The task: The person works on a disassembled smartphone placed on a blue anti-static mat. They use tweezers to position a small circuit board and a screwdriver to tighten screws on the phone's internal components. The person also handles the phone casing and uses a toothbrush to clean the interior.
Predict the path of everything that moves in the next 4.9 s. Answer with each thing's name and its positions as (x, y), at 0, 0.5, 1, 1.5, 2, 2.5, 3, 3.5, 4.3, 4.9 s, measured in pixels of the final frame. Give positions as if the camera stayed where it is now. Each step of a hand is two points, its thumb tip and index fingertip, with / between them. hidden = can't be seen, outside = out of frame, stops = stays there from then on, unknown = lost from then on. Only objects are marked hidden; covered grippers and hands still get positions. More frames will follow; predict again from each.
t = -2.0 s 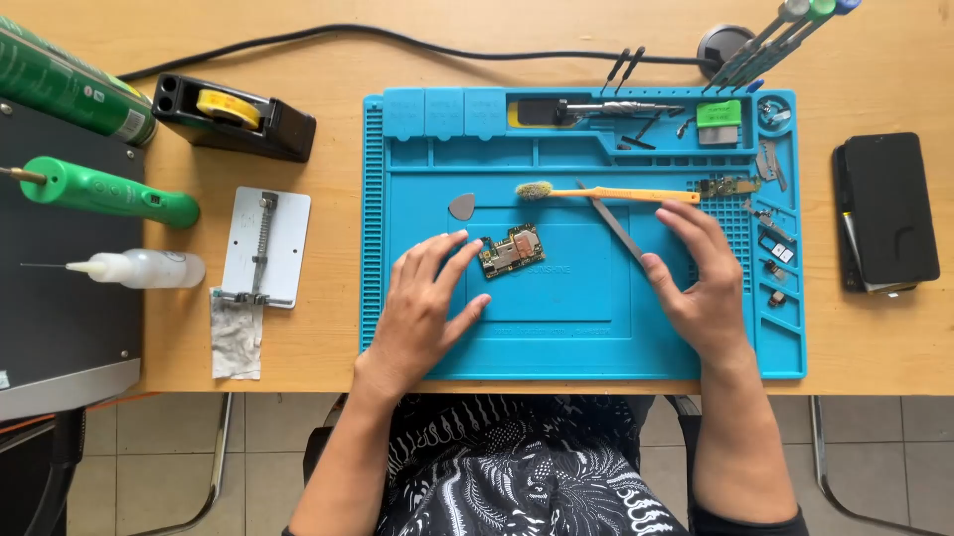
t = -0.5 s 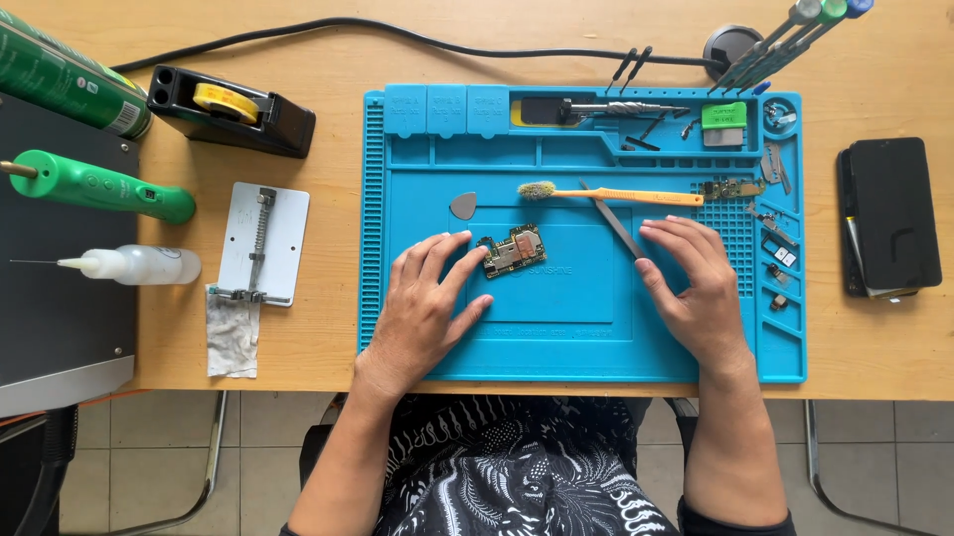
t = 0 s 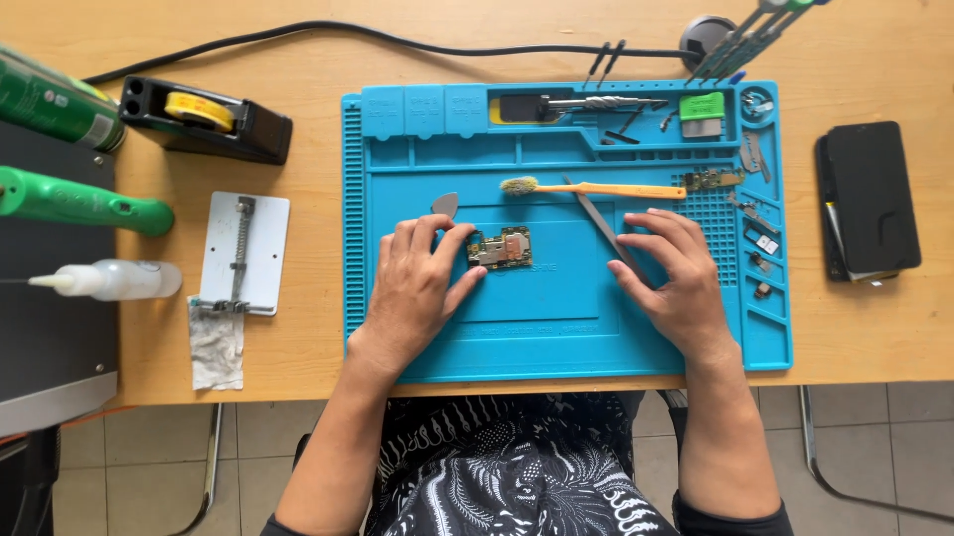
small phone motherboard: (499, 249) (504, 248) (499, 249) (474, 245) (409, 305) (409, 306) (505, 355) (456, 295) hidden hidden
phone frame with black screen: (873, 197) (873, 197) (901, 172) (605, 312) (538, 311) (534, 309) (546, 308) stops
left hand: (480, 270)/(469, 229) (482, 275)/(468, 233) (481, 274)/(467, 232) (472, 272)/(444, 243) (422, 348)/(382, 319) (412, 344)/(416, 265) (515, 397)/(504, 320) (467, 331)/(440, 257) (613, 394)/(619, 331) (597, 382)/(603, 345)
right hand: (610, 262)/(616, 239) (837, 218)/(857, 195) (856, 209)/outside (623, 337)/(606, 291) (555, 304)/(545, 274) (541, 346)/(549, 282) (580, 384)/(571, 326) (694, 332)/(684, 315) (645, 408)/(607, 332) (592, 387)/(569, 365)

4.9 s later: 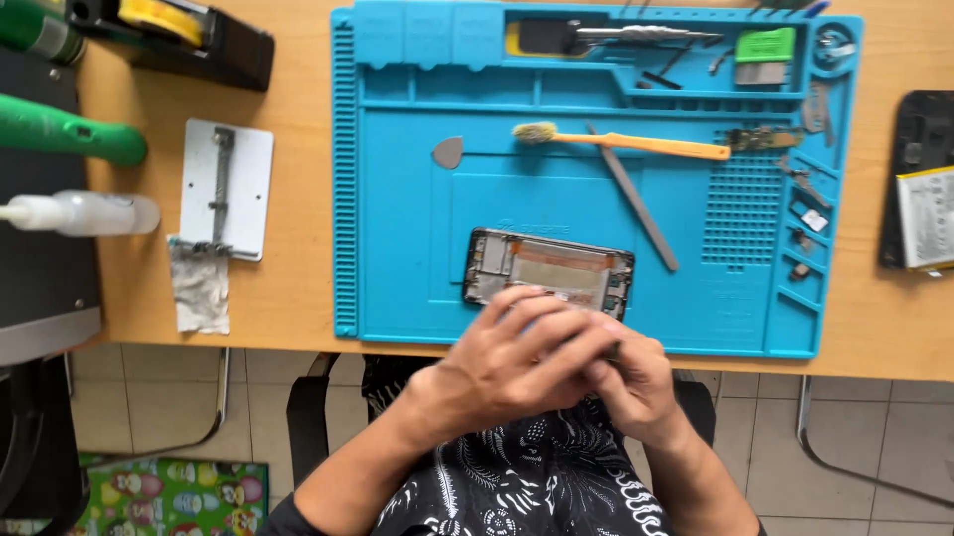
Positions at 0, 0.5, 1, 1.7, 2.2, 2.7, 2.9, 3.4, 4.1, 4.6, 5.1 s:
small phone motherboard: hidden (405, 257) (403, 255) (403, 253) (402, 253) (404, 251) (405, 250) (472, 273) (489, 268) stops
metal tweezers: (637, 204) (637, 204) (637, 186) (540, 249) (619, 272) (563, 313) (559, 313) (560, 309) (563, 311) (569, 307) (572, 303)
orange toothbrush: (622, 141) (622, 141) (627, 128) (610, 109) stops
left hand: (601, 366)/(612, 327) (420, 285)/(387, 214) (419, 283)/(391, 218) (418, 280)/(390, 216) (417, 282)/(390, 219) (418, 279)/(393, 217) (419, 279)/(392, 217) (471, 297)/(472, 255) (488, 296)/(494, 251) stops
right hand: (594, 366)/(572, 339) (641, 223)/(647, 199) (660, 210)/(647, 179) (640, 242)/(610, 222) (579, 245)/(582, 225) (528, 296)/(527, 275) (528, 288)/(522, 272) (534, 285)/(526, 267) (533, 285)/(528, 267) (539, 285)/(533, 266) (542, 282)/(534, 261)

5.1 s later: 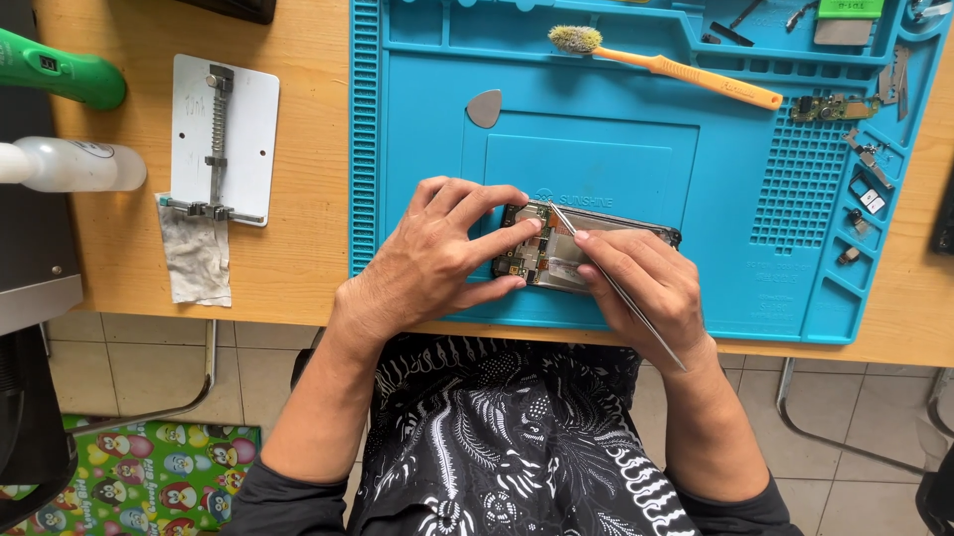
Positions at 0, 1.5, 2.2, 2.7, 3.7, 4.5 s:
metal tweezers: (617, 286) (641, 301) (638, 303) (675, 263) (616, 157) (616, 157)
left hand: (521, 275)/(535, 225) (518, 242)/(531, 228) (495, 276)/(517, 249) (518, 281)/(522, 242) (538, 300)/(537, 236) (527, 298)/(532, 236)
right hand: (585, 262)/(578, 238) (592, 276)/(578, 273) (588, 276)/(574, 272) (650, 247)/(641, 222) (875, 13)/(878, 0) outside

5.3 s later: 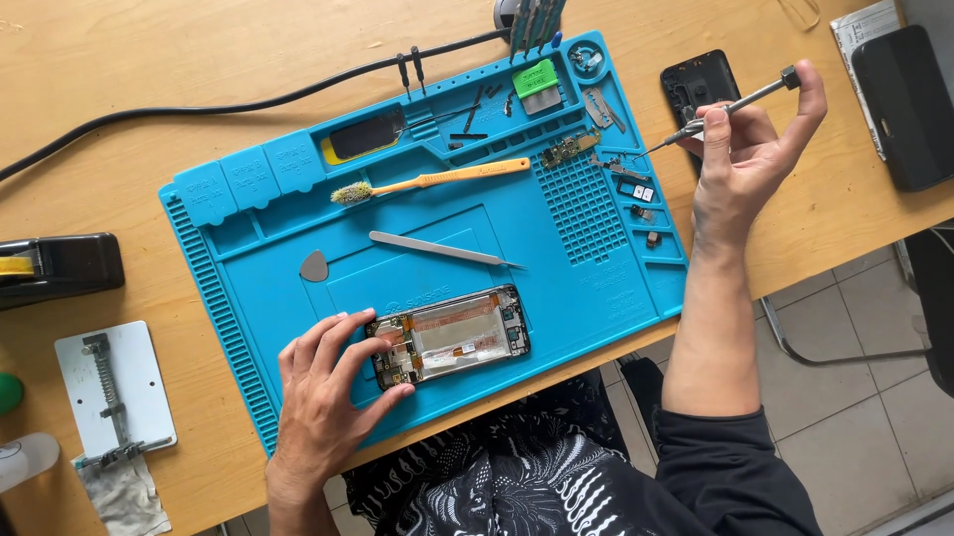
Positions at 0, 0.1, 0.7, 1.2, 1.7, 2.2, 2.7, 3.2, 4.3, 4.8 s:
small phone motherboard: (394, 351) (394, 351) (394, 351) (394, 351) (387, 340) (377, 298) stops
phone frame with black screen: (449, 338) (449, 338) (449, 338) (449, 338) (445, 322) (433, 273) stops
silver screwdriver with black cap: (723, 112) (722, 112) (721, 112) (722, 113) (700, 112) (416, 197) (412, 230) (395, 235) (377, 232) (376, 235)
left hand: (411, 390)/(389, 342) (411, 390)/(388, 342) (412, 390)/(388, 343) (413, 390)/(388, 341) (409, 370)/(377, 326) (400, 327)/(361, 269) (388, 321)/(361, 275) (393, 322)/(363, 273) (406, 333)/(383, 268) (406, 333)/(384, 270)
right hand: (718, 103)/(799, 69) (716, 103)/(801, 70) (714, 103)/(797, 69) (714, 103)/(799, 71) (720, 103)/(797, 94) (395, 221)/(444, 156) (414, 245)/(435, 201) (401, 244)/(401, 219) (393, 253)/(374, 210) (390, 267)/(380, 215)

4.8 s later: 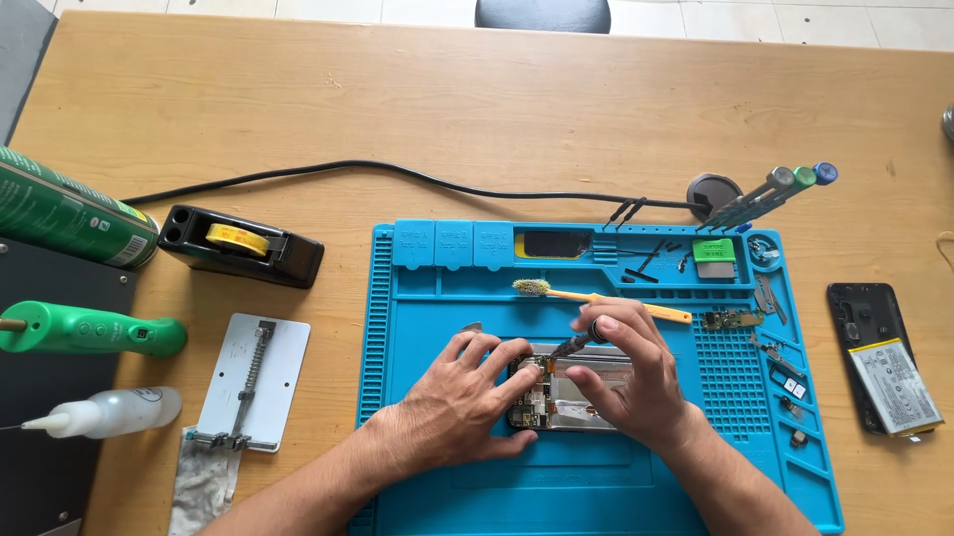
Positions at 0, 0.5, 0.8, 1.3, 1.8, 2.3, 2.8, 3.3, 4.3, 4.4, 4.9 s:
right hand: (569, 374)/(599, 329) (573, 369)/(592, 340) (570, 371)/(592, 347) (563, 363)/(593, 331) (568, 366)/(596, 335) (566, 366)/(596, 333) (562, 366)/(597, 330) (564, 365)/(598, 330) (567, 365)/(601, 325) (564, 365)/(600, 324) (560, 368)/(595, 330)

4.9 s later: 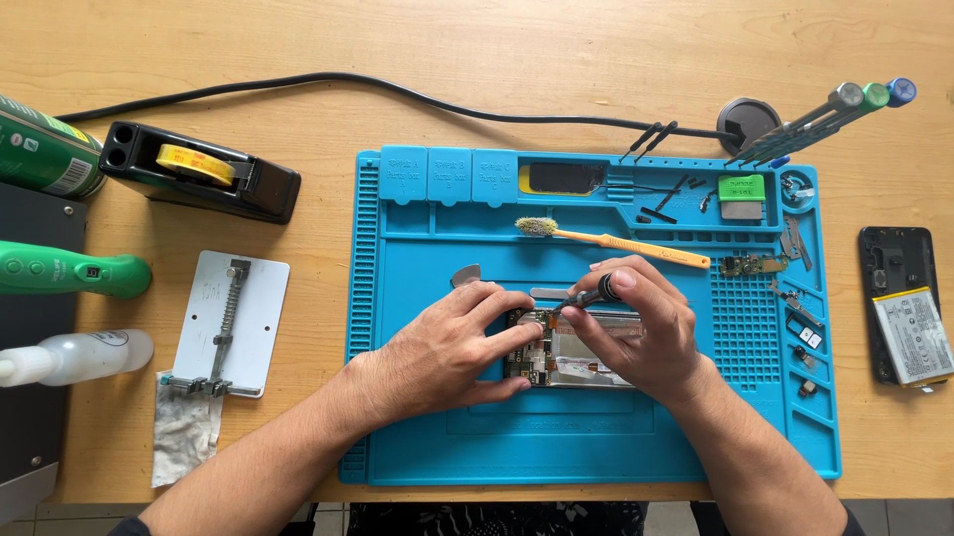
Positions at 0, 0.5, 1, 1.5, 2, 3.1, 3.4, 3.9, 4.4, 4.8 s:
right hand: (566, 315)/(610, 275) (574, 312)/(618, 260) (574, 311)/(621, 262) (571, 311)/(617, 266) (570, 308)/(618, 265) (568, 319)/(618, 269) (568, 318)/(616, 268) (573, 310)/(610, 255) (574, 304)/(615, 251) (569, 323)/(614, 278)

